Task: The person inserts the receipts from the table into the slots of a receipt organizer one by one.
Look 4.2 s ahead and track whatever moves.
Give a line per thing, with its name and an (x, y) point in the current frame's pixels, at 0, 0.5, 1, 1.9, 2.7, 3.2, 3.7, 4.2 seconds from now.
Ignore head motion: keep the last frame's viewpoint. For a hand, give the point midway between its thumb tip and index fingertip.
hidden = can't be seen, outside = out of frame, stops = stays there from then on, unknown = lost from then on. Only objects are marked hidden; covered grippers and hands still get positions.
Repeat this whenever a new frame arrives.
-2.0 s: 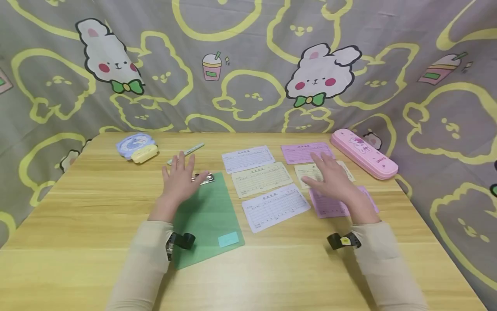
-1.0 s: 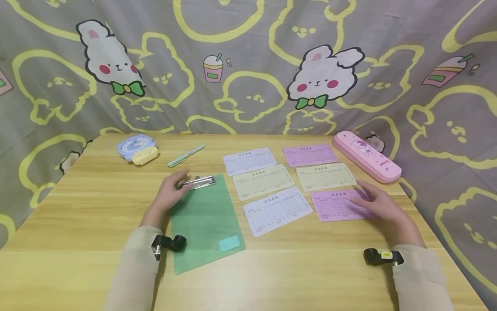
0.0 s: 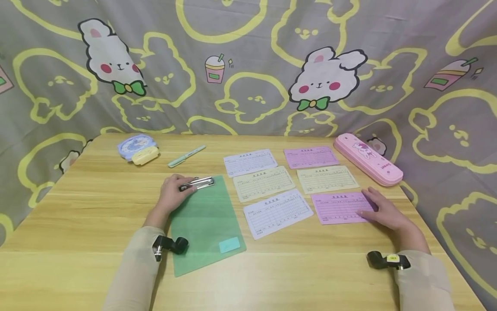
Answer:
pink receipt: (343, 207) (343, 205) (345, 203) (351, 199) (317, 173) (272, 176) (234, 189) (212, 199)
right hand: (364, 202) (362, 202) (364, 199) (379, 200) (344, 172) (297, 168) (258, 176) (234, 186)

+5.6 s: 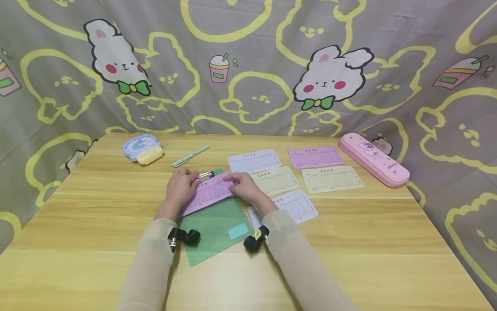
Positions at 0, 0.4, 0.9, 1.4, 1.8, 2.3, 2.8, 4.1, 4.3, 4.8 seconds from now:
white receipt: (290, 208) (290, 208) (290, 208) (290, 208) (290, 208) (290, 208) (290, 208) (282, 214) stops
right hand: (226, 185) (223, 185) (220, 184) (219, 183) (220, 183) (223, 183) (242, 182) (303, 199) stops

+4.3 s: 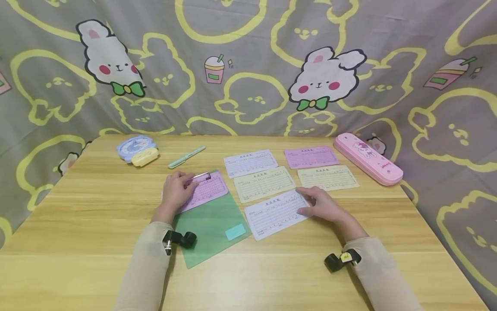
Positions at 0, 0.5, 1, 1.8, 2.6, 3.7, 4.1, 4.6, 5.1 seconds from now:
green clipboard: (208, 220) (208, 220) (208, 220) (208, 220) (208, 220) (211, 230) (210, 229) (210, 227) (210, 223)
white receipt: (279, 213) (280, 214) (280, 215) (284, 214) (275, 199) (217, 205) (207, 206) (203, 205) (201, 200)
right hand: (298, 201) (298, 203) (298, 203) (303, 202) (302, 187) (243, 192) (231, 192) (225, 191) (221, 189)

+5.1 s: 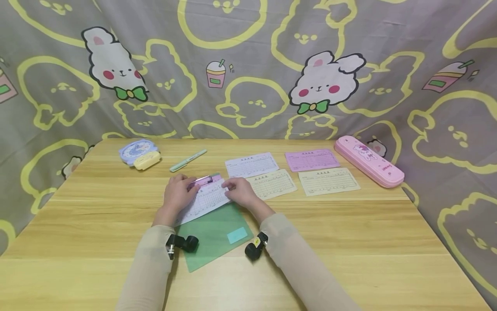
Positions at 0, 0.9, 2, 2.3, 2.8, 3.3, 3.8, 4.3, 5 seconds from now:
right hand: (223, 191) (222, 190) (222, 190) (222, 189) (220, 187) (221, 186) (221, 186) (221, 186) (238, 188)

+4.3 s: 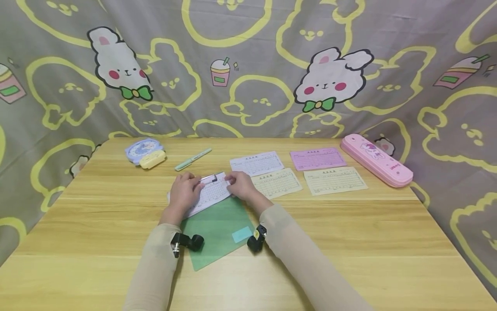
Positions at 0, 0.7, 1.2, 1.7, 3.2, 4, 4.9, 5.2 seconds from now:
right hand: (226, 185) (242, 187) (282, 178) (291, 176) (288, 182) (293, 179) (299, 165) (293, 163)

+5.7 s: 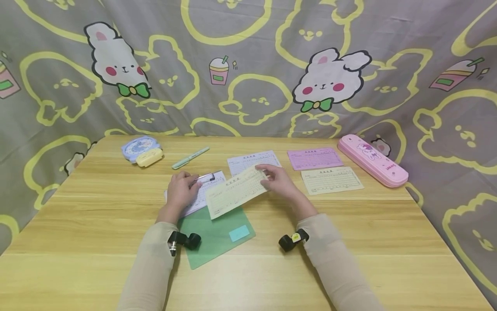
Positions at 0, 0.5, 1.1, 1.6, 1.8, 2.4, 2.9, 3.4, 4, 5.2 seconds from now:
yellow receipt: (238, 192) (220, 202) (210, 201) (207, 197) (207, 197) (206, 198) (205, 196) (204, 194) stops
right hand: (259, 175) (243, 184) (229, 184) (225, 183) (225, 184) (223, 186) (222, 184) (220, 182) (219, 180) (247, 187)

